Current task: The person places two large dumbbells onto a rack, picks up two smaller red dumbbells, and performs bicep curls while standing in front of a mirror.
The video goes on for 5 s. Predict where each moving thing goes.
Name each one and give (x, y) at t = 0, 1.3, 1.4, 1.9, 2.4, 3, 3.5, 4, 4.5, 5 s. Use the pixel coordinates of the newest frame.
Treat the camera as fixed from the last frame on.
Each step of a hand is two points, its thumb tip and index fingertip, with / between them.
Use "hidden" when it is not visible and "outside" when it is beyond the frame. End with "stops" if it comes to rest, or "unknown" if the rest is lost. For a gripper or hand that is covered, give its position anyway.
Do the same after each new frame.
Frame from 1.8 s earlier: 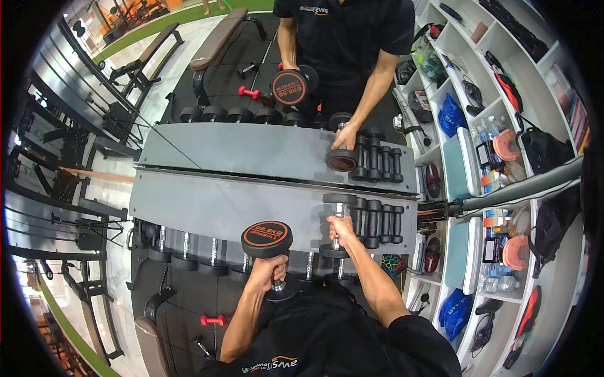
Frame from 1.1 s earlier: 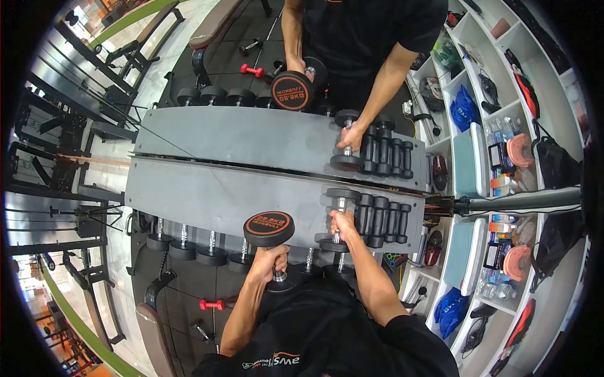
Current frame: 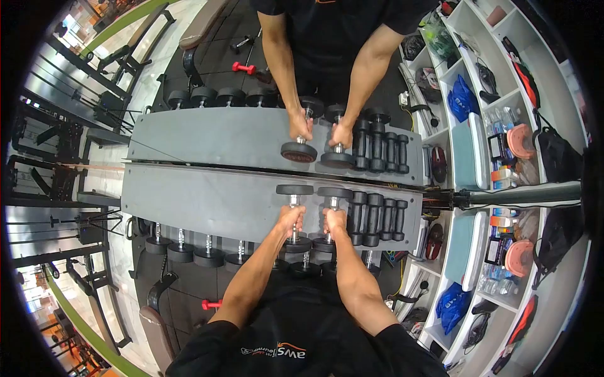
left hand: (305, 210)/(300, 213) (300, 208)/(301, 213) (300, 208)/(300, 213) (300, 208)/(299, 212) (300, 209)/(299, 214) (296, 207)/(295, 211) (310, 227)/(288, 212) (303, 257)/(304, 232) (305, 262)/(299, 228) (301, 298)/(272, 275)
right hand: (324, 211)/(324, 215) (324, 211)/(326, 216) (324, 212)/(326, 216) (324, 212)/(326, 217) (324, 210)/(325, 216) (313, 252)/(326, 228) (316, 254)/(320, 233) (315, 254)/(319, 234) (314, 253)/(320, 231) (308, 291)/(308, 269)

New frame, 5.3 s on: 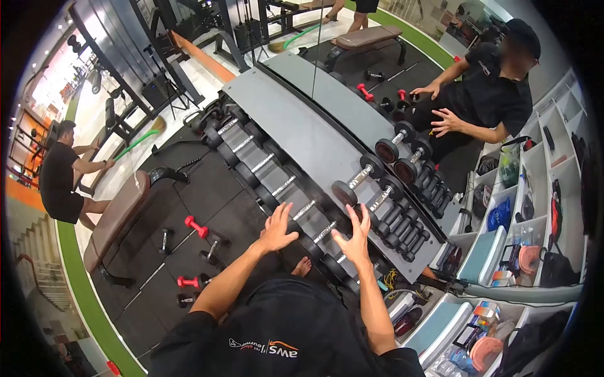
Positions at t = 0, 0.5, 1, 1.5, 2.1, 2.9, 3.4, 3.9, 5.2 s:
left hand: (295, 237)/(290, 204) (266, 243)/(252, 215) (201, 254)/(187, 232) (170, 274)/(158, 261) (162, 254)/(150, 249) (155, 254)/(146, 263) (149, 265)/(141, 272) (139, 253)/(135, 261) (173, 261)/(163, 265)
right hand: (335, 233)/(349, 207) (294, 238)/(301, 208) (213, 245)/(207, 214) (175, 263)/(166, 239) (162, 240)/(153, 222) (149, 242)/(137, 232) (143, 254)/(134, 242) (138, 249)/(132, 237) (171, 245)/(167, 234)

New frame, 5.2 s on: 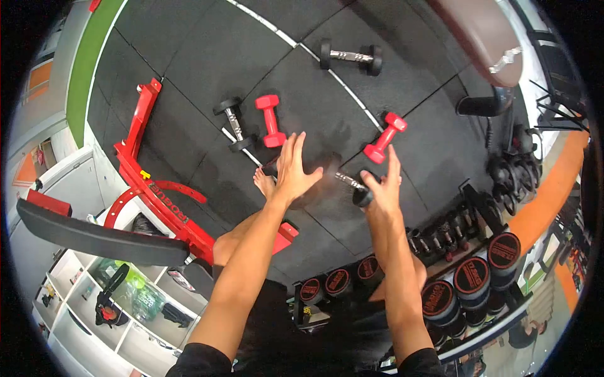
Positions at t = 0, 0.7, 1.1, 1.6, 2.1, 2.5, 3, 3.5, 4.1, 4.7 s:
small red dumbbell: (271, 121) (272, 120) (269, 123) (276, 122) (323, 116) (334, 114) (333, 114) (329, 128) (304, 191) (262, 353)
small red dumbbell: (385, 138) (386, 137) (386, 139) (386, 139) (386, 139) (385, 140) (385, 141) (386, 138) (369, 173) (369, 365)
left hand: (319, 170)/(301, 132) (286, 120)/(266, 108) (279, 113)/(271, 112) (286, 112)/(282, 114) (333, 108)/(330, 109) (347, 106)/(342, 107) (345, 107)/(342, 108) (342, 120)/(338, 121) (316, 182)/(313, 182) outside/(273, 376)
right hand: (363, 175)/(391, 149) (373, 134)/(397, 132) (384, 127)/(388, 130) (385, 127)/(384, 130) (386, 127)/(385, 130) (385, 128)/(384, 132) (386, 128)/(386, 132) (385, 125)/(384, 130) (361, 162)/(362, 165) (345, 367)/(361, 359)

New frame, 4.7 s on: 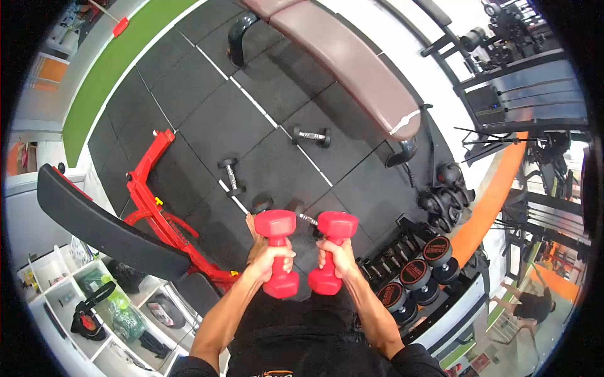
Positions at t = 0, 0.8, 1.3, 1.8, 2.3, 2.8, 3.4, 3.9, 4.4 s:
small red dumbbell: (278, 254) outside outside outside outside outside outside outside outside
small red dumbbell: (331, 254) outside outside outside outside outside outside outside outside
left hand: (294, 254)/(288, 250) outside outside outside outside outside outside outside outside
right hand: (319, 244)/(325, 241) outside outside outside outside outside outside outside outside

